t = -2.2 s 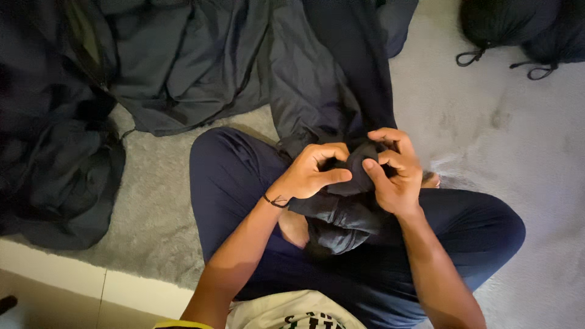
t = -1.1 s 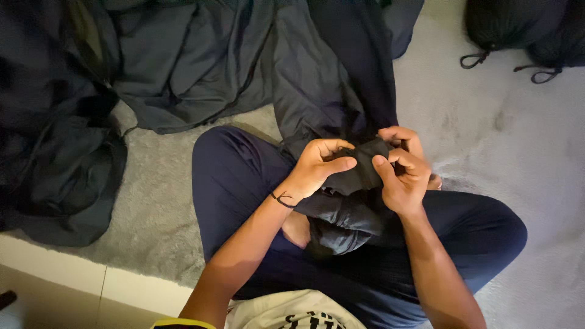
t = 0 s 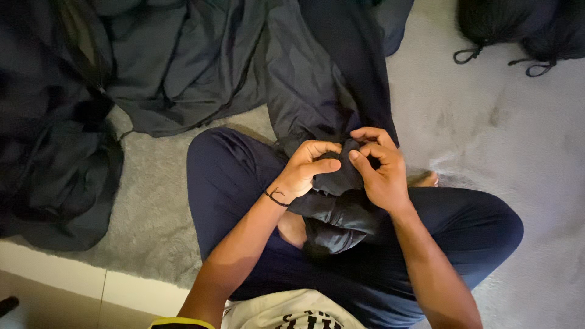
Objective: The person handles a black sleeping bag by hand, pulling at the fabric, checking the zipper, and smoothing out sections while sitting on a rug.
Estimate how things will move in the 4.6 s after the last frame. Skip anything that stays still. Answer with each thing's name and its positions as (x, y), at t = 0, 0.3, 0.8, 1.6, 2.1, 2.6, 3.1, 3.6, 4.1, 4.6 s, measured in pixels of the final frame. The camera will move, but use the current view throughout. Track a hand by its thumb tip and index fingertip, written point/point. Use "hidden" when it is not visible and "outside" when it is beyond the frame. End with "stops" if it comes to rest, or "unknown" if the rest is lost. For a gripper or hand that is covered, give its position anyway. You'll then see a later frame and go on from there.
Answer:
black sleeping bag: (327, 103) (329, 102) (324, 106) (324, 106) (323, 107) (325, 107) (324, 107) (327, 108) (325, 112) (321, 114)
left hand: (340, 163)/(344, 159) (341, 164)/(344, 159) (340, 170)/(347, 161) (345, 171)/(351, 169) (342, 159)/(343, 162) (340, 169)/(344, 167) (344, 161)/(340, 147) (367, 184)/(353, 174) (351, 173)/(345, 170) (343, 185)/(343, 170)
right hand: (352, 150)/(359, 164) (353, 151)/(359, 164) (359, 155)/(357, 154) (362, 153)/(362, 173) (351, 159)/(358, 168) (358, 159)/(358, 173) (350, 157)/(350, 148) (363, 150)/(364, 153) (343, 168)/(351, 168) (352, 166)/(357, 174)

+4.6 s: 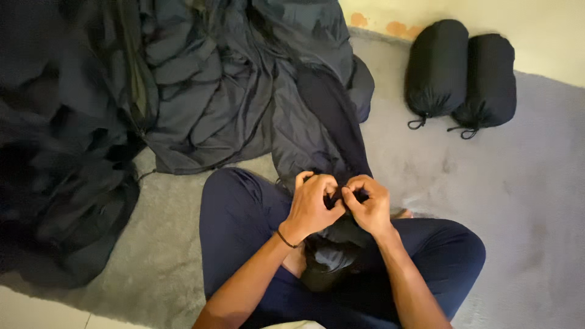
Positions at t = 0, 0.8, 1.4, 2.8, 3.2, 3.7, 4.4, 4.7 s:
black sleeping bag: (320, 148) (321, 160) (313, 152) (375, 144) (364, 142) (361, 147) (355, 147) (351, 150)
left hand: (339, 203)/(338, 190) outside (340, 203)/(331, 202) (364, 170)/(354, 149) (363, 171)/(361, 162) (285, 148)/(287, 142) (363, 162)/(351, 161) (329, 150)/(320, 154)
right hand: (345, 187)/(349, 193) (372, 174)/(370, 176) (355, 180)/(352, 182) (418, 128)/(417, 133) (390, 134)/(392, 140) (463, 116)/(459, 118) (383, 134)/(383, 139) (411, 124)/(413, 128)

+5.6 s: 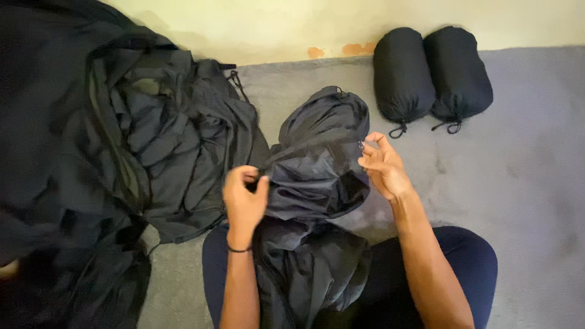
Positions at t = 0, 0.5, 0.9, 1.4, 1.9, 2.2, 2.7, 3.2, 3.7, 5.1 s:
black sleeping bag: (313, 192) (318, 189) (318, 190) (318, 192) (320, 194) (328, 208) (308, 161) (308, 166) (320, 160) (311, 159)
left hand: (266, 181)/(255, 172) (331, 146)/(333, 153) (332, 156)/(331, 155) (340, 167)/(331, 162) (371, 205)/(346, 199) (365, 188)/(346, 186) (294, 154)/(255, 145) (292, 195)/(297, 193) (292, 158)/(277, 152) (327, 204)/(332, 203)
right hand: (359, 159)/(370, 140) (343, 170)/(355, 141) (341, 165)/(348, 145) (346, 162)/(351, 145) (370, 178)/(364, 169) (406, 141)/(406, 136) (388, 139)/(389, 133) (378, 144)/(377, 138) (355, 168)/(354, 169) (343, 207)/(345, 206)

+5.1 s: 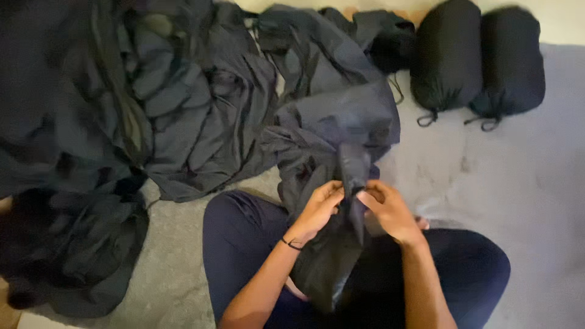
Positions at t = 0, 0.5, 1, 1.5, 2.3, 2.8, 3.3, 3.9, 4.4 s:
black sleeping bag: (334, 137) (333, 142) (332, 146) (327, 149) (324, 153) (322, 156) (324, 158) (316, 168) (319, 180)
left hand: (344, 188)/(349, 188) (326, 196)/(325, 198) (330, 201)/(335, 209) (341, 204)/(340, 206) (331, 215)/(337, 217) (339, 319)/(337, 318) (350, 243)/(339, 228) (328, 237)/(329, 234) (322, 238)/(320, 235)
right hand: (360, 194)/(361, 193) (382, 184)/(384, 189) (345, 200)/(349, 204) (362, 208)/(365, 211) (360, 212)/(350, 221) (391, 210)/(384, 211) (362, 219)/(352, 225) (349, 231)/(353, 228) (366, 223)/(360, 232)

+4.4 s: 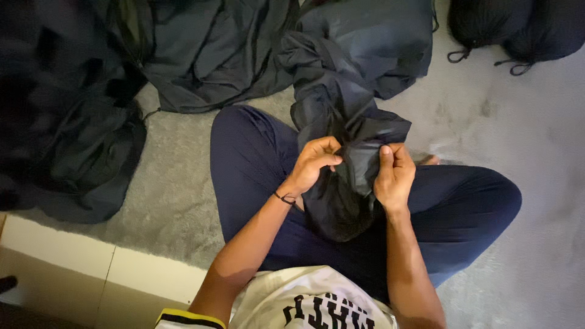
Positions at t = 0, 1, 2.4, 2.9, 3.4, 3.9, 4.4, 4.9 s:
left hand: (343, 158)/(340, 156) (344, 168)/(332, 169) (348, 153)/(345, 160) (352, 161)/(345, 160) (343, 150)/(345, 159) (347, 161)/(334, 164) (345, 164)/(350, 168) (342, 150)/(339, 160)
right hand: (391, 147)/(383, 156) (363, 164)/(365, 180) (352, 169)/(363, 173) (383, 162)/(383, 167) (368, 164)/(372, 171) (372, 163)/(371, 171) (337, 188)/(344, 199) (346, 168)/(346, 182)

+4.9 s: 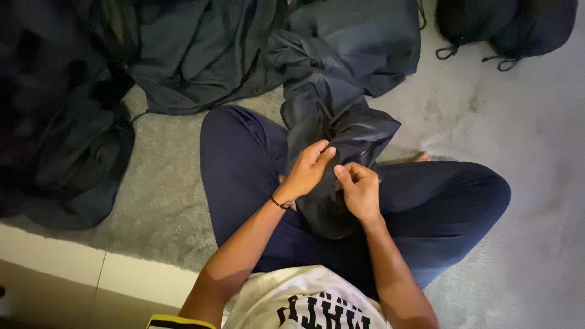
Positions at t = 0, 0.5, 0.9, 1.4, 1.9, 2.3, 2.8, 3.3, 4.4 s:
left hand: (332, 149)/(330, 160) (340, 155)/(333, 161) (334, 150)/(336, 160) (332, 147)/(331, 155) (317, 142)/(317, 153) (327, 147)/(327, 156) (332, 149)/(323, 164) (333, 150)/(332, 154) (328, 149)/(326, 163)
right hand: (337, 167)/(337, 181) (348, 166)/(350, 178) (346, 171)/(343, 177) (345, 170)/(353, 187) (323, 177)/(338, 181) (333, 172)/(334, 169) (348, 166)/(347, 175) (335, 172)/(342, 184) (331, 183)/(341, 189)

